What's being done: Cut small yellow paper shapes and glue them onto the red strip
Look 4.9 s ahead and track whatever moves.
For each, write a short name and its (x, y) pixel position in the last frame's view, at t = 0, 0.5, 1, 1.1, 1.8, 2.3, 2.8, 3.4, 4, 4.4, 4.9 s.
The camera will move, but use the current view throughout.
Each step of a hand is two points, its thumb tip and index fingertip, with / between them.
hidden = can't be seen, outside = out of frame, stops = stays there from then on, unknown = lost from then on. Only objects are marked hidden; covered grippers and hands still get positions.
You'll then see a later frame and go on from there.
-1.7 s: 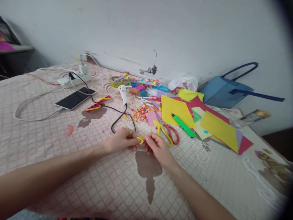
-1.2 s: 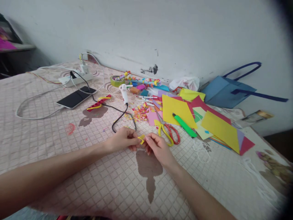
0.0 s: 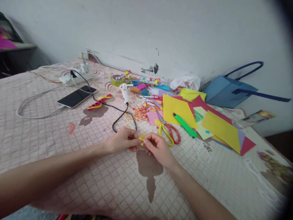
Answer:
left hand: (145, 142)/(139, 145) (145, 147)/(142, 149) (144, 137)/(138, 143) (144, 138)/(139, 143) (139, 144)/(134, 149) (140, 135)/(137, 136) (143, 136)/(139, 139) (142, 139)/(142, 136) (144, 138)/(141, 139) (143, 136)/(140, 137) (143, 136)/(139, 130)
right hand: (144, 140)/(145, 145) (144, 140)/(145, 146) (144, 139)/(144, 145) (142, 142)/(144, 147) (152, 136)/(152, 138) (146, 137)/(148, 138) (148, 135)/(146, 131) (146, 138)/(145, 136) (146, 137)/(146, 138) (147, 135)/(145, 138) (149, 132)/(145, 140)

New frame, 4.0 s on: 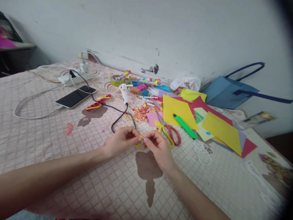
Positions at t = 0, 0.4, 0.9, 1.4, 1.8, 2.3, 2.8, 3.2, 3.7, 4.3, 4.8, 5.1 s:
left hand: (143, 139)/(140, 141) (143, 138)/(139, 138) (142, 138)/(139, 132) (143, 139)/(139, 133) (143, 139)/(140, 142) (144, 141)/(141, 143) (143, 139)/(140, 142) (144, 140)/(141, 143) (142, 137)/(139, 142) (143, 137)/(139, 143) (145, 142)/(139, 146) (145, 141)/(141, 147)

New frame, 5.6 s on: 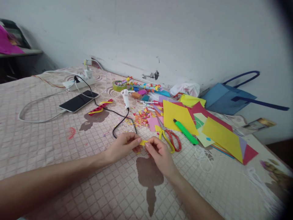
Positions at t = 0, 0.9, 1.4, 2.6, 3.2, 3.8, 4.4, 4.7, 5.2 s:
small folded yellow paper piece: (143, 142) (146, 143) (142, 141) (143, 138) (144, 145) (144, 144) (144, 143) (143, 148) (144, 145)
scissors with yellow and red handles: (165, 133) (165, 133) (165, 133) (161, 131) (156, 136) (159, 134) (156, 135) stops
left hand: (143, 140)/(141, 147) (141, 147)/(141, 145) (142, 140)/(137, 146) (143, 138)/(139, 144) (144, 144)/(140, 150) (145, 143)/(139, 151) (145, 144)/(140, 149) (145, 146)/(141, 151) (146, 148)/(142, 153)
right hand: (146, 143)/(147, 149) (149, 142)/(149, 147) (156, 136)/(155, 141) (151, 140)/(156, 138) (145, 144)/(153, 140) (148, 142)/(154, 140) (145, 144)/(152, 139) stops

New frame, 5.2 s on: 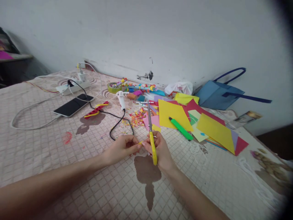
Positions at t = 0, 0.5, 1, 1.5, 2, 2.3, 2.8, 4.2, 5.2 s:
small folded yellow paper piece: (141, 144) (146, 138) (145, 142) (145, 140) (144, 139) (147, 143) (145, 140) (137, 131) (141, 136)
scissors with yellow and red handles: (151, 133) (156, 124) (157, 128) (157, 128) (156, 129) (156, 129) (158, 129) (161, 128) (162, 127)
left hand: (143, 147)/(139, 151) (151, 141)/(145, 143) (147, 137)/(142, 143) (148, 144)/(142, 147) (149, 142)/(143, 147) (149, 143)/(143, 147) (144, 132)/(141, 139) (140, 129)/(135, 133) (143, 135)/(137, 139)
right hand: (141, 144)/(150, 138) (147, 134)/(155, 130) (147, 138)/(154, 134) (147, 138)/(154, 135) (146, 138)/(154, 134) (147, 137)/(155, 135) (147, 137)/(154, 135) (151, 134)/(157, 134) (152, 133)/(154, 134)

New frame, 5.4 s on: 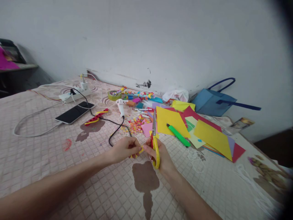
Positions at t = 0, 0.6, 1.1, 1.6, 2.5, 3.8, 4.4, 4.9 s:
small folded yellow paper piece: (134, 156) (135, 155) (138, 147) (136, 152) hidden (137, 149) stops
small folded yellow paper piece: (141, 150) (146, 145) (146, 147) (143, 153) (142, 147) (140, 141) (134, 129) (142, 148)
scissors with yellow and red handles: (154, 137) (159, 136) (157, 136) (152, 141) (157, 138) (157, 138) (148, 148) (159, 139)
left hand: (144, 149)/(139, 152) (134, 156)/(134, 156) (139, 147)/(138, 148) (138, 148)/(139, 150) (143, 147)/(139, 151) (141, 140)/(138, 144) (135, 129)/(132, 131) (144, 147)/(140, 150)
right hand: (143, 147)/(147, 145) (149, 142)/(153, 140) (148, 144)/(152, 142) (144, 151)/(148, 146) (146, 145)/(149, 143) (150, 142)/(149, 144) (142, 151)/(142, 158) (146, 146)/(148, 145)

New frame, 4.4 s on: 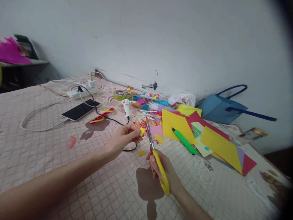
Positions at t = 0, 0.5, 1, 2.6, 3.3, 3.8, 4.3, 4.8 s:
small folded yellow paper piece: (142, 131) (149, 152) (145, 143) (142, 124) (149, 148) (147, 140) (146, 126) (143, 126)
scissors with yellow and red handles: (154, 152) (167, 144) (168, 143) (164, 134) (166, 142) (166, 141) (158, 146) (152, 150)
left hand: (143, 131)/(139, 133) (151, 152)/(146, 154) (148, 142)/(142, 146) (144, 124)/(141, 127) (152, 147)/(147, 150) (148, 140)/(144, 144) (148, 126)/(144, 129) (145, 126)/(142, 130)
right hand: (149, 156)/(148, 162) (152, 151)/(155, 150) (155, 149)/(156, 149) (156, 140)/(158, 139) (153, 146)/(157, 145) (157, 144)/(158, 144) (151, 150)/(153, 157) (147, 154)/(150, 161)

